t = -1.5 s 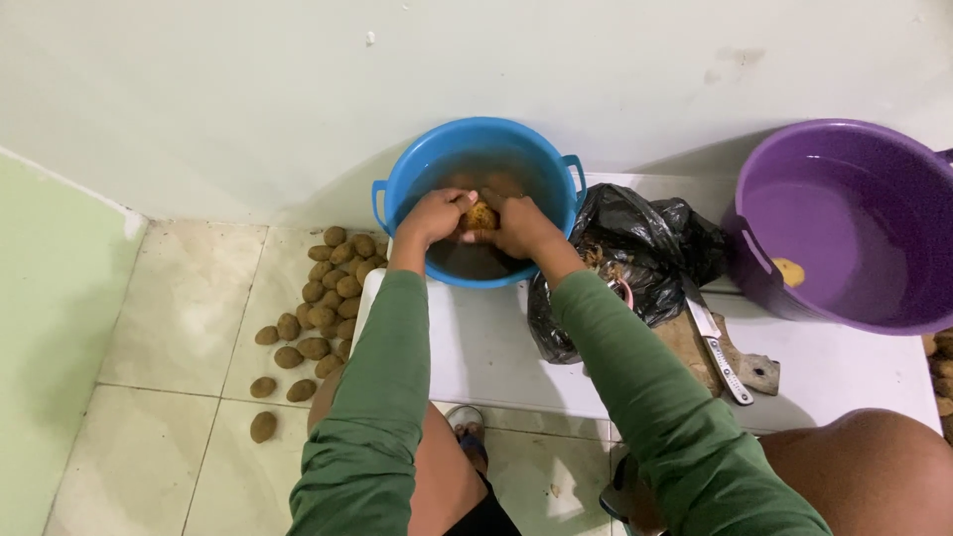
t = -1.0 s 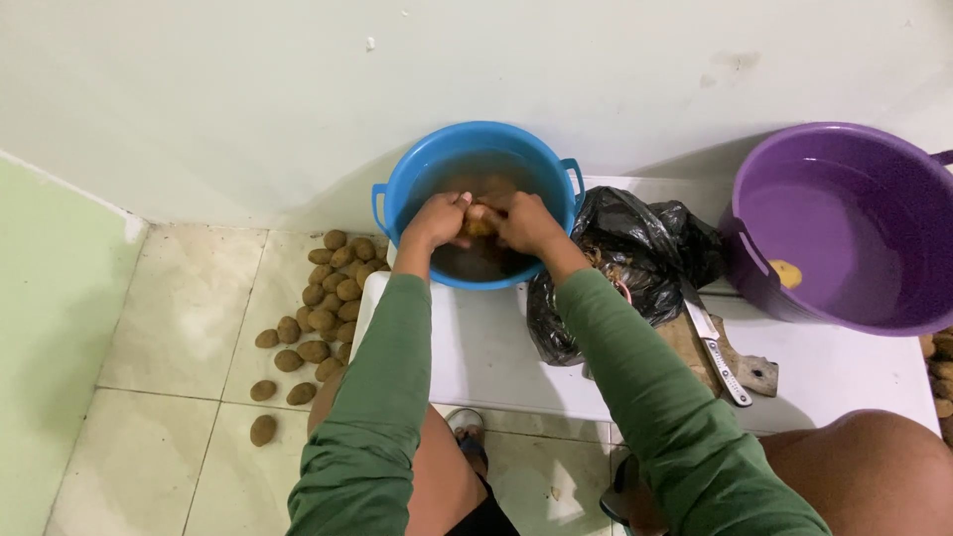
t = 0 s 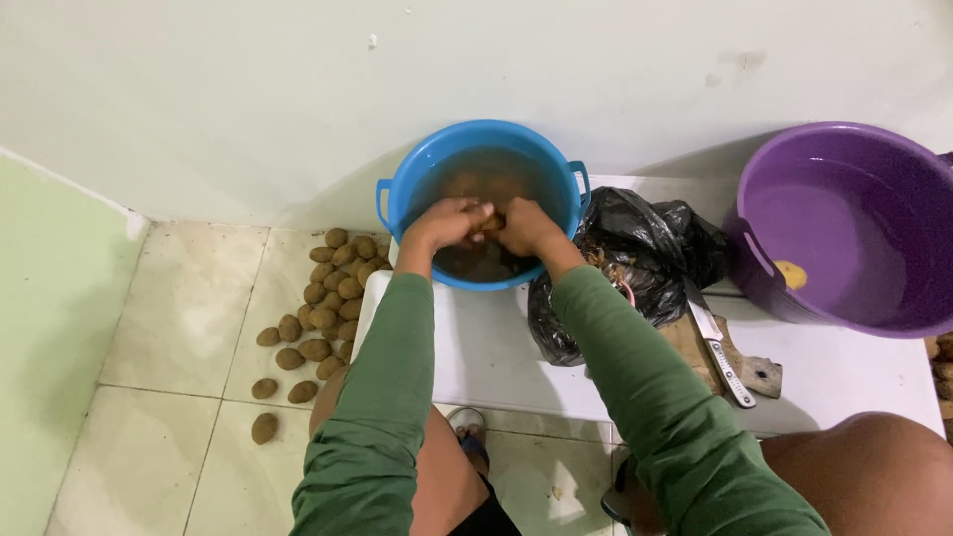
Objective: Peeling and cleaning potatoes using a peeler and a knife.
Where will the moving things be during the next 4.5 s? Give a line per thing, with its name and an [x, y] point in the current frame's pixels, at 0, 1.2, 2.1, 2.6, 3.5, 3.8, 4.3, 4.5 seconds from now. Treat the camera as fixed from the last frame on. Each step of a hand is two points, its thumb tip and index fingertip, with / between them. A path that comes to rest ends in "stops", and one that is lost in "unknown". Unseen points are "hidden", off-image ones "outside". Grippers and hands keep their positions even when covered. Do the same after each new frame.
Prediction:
left hand: [505, 211]/[488, 207] [492, 218]/[471, 211] [494, 213]/[493, 208] [479, 197]/[481, 203] [492, 210]/[491, 208] [489, 194]/[483, 203] [473, 192]/[478, 203] [478, 201]/[484, 205]
right hand: [487, 234]/[495, 227] [511, 235]/[517, 242] [495, 237]/[495, 214] [480, 239]/[493, 219] [484, 229]/[489, 206] [487, 231]/[499, 201] [467, 229]/[478, 206] [465, 221]/[473, 207]

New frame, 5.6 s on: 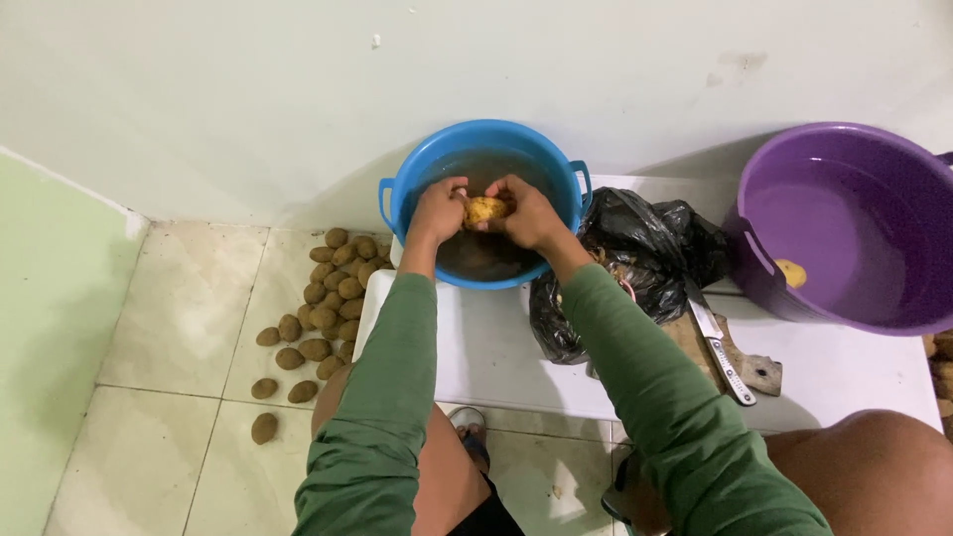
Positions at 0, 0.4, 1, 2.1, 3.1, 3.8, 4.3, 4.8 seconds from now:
yellow-brown potato: [484, 211] [488, 216] [491, 202] [502, 202] [454, 202] [463, 206] [491, 225] [481, 217]
left hand: [458, 189]/[466, 179] [489, 195]/[489, 211] [480, 177]/[485, 185] [496, 193]/[494, 181] [438, 175]/[467, 183] [478, 191]/[475, 179] [490, 222]/[486, 205] [488, 241]/[474, 196]
right hand: [478, 230]/[487, 197] [481, 229]/[481, 195] [476, 224]/[491, 186] [520, 172]/[513, 170] [502, 134]/[499, 139] [497, 178]/[512, 189] [518, 222]/[521, 222] [482, 236]/[469, 193]

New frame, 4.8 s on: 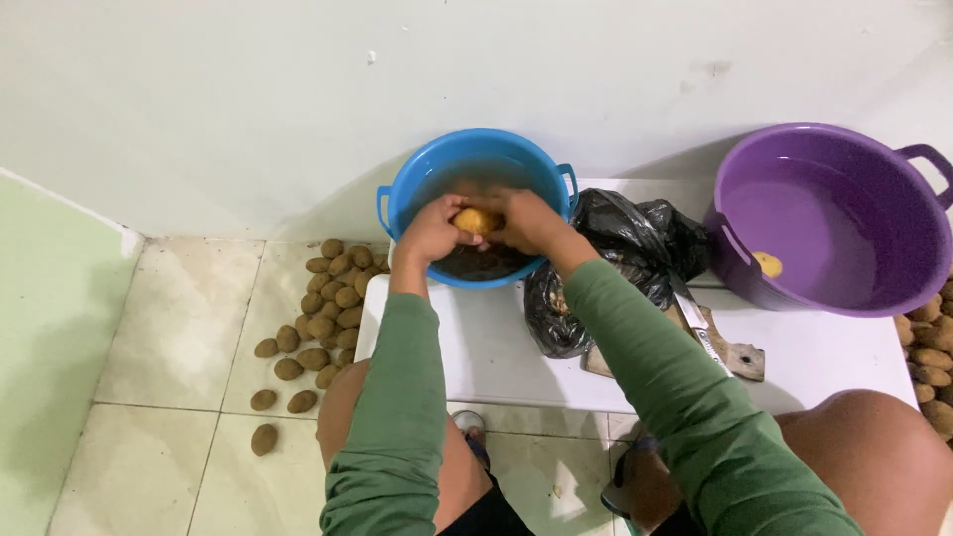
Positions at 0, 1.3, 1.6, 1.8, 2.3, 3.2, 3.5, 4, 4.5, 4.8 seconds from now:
yellow-brown potato: [476, 222] [467, 202] [465, 213] [465, 217] [470, 205] [463, 216] [456, 208] [468, 215] [456, 201] [452, 207]
left hand: [483, 244]/[469, 203] [483, 227]/[471, 189] [480, 233]/[469, 199] [478, 235]/[470, 204] [484, 225]/[476, 185] [470, 235]/[470, 200] [479, 229]/[462, 193] [477, 237]/[480, 197] [471, 219]/[463, 180] [471, 224]/[461, 189]
right hand: [478, 240]/[464, 200] [520, 154]/[519, 142] [499, 189]/[506, 178] [506, 161]/[517, 159] [526, 162]/[530, 160] [511, 188]/[520, 172] [514, 197]/[519, 176] [501, 202]/[504, 179] [516, 169]/[515, 175] [513, 172]/[514, 169]

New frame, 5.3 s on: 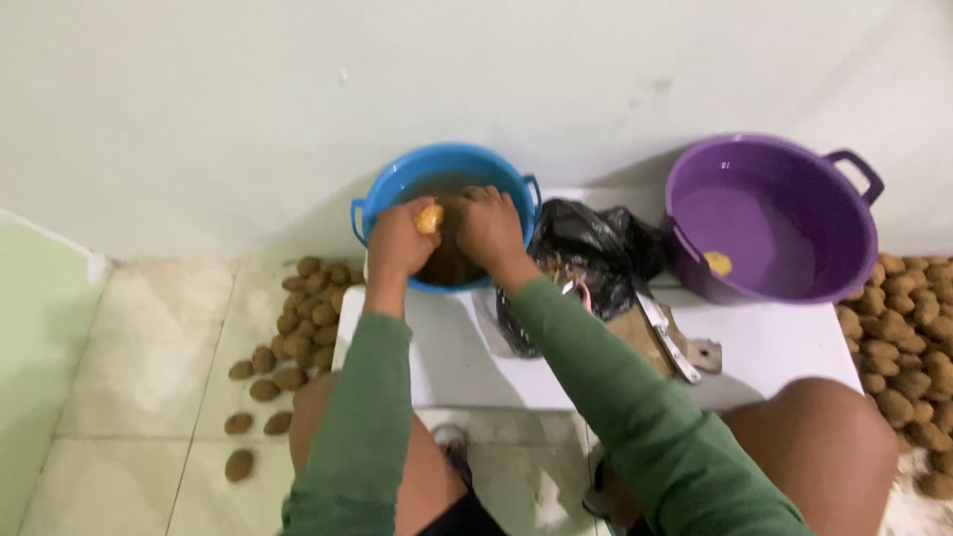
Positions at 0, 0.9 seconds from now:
left hand: [436, 234]/[433, 201] [453, 209]/[449, 206]
right hand: [468, 219]/[455, 208] [595, 319]/[610, 317]

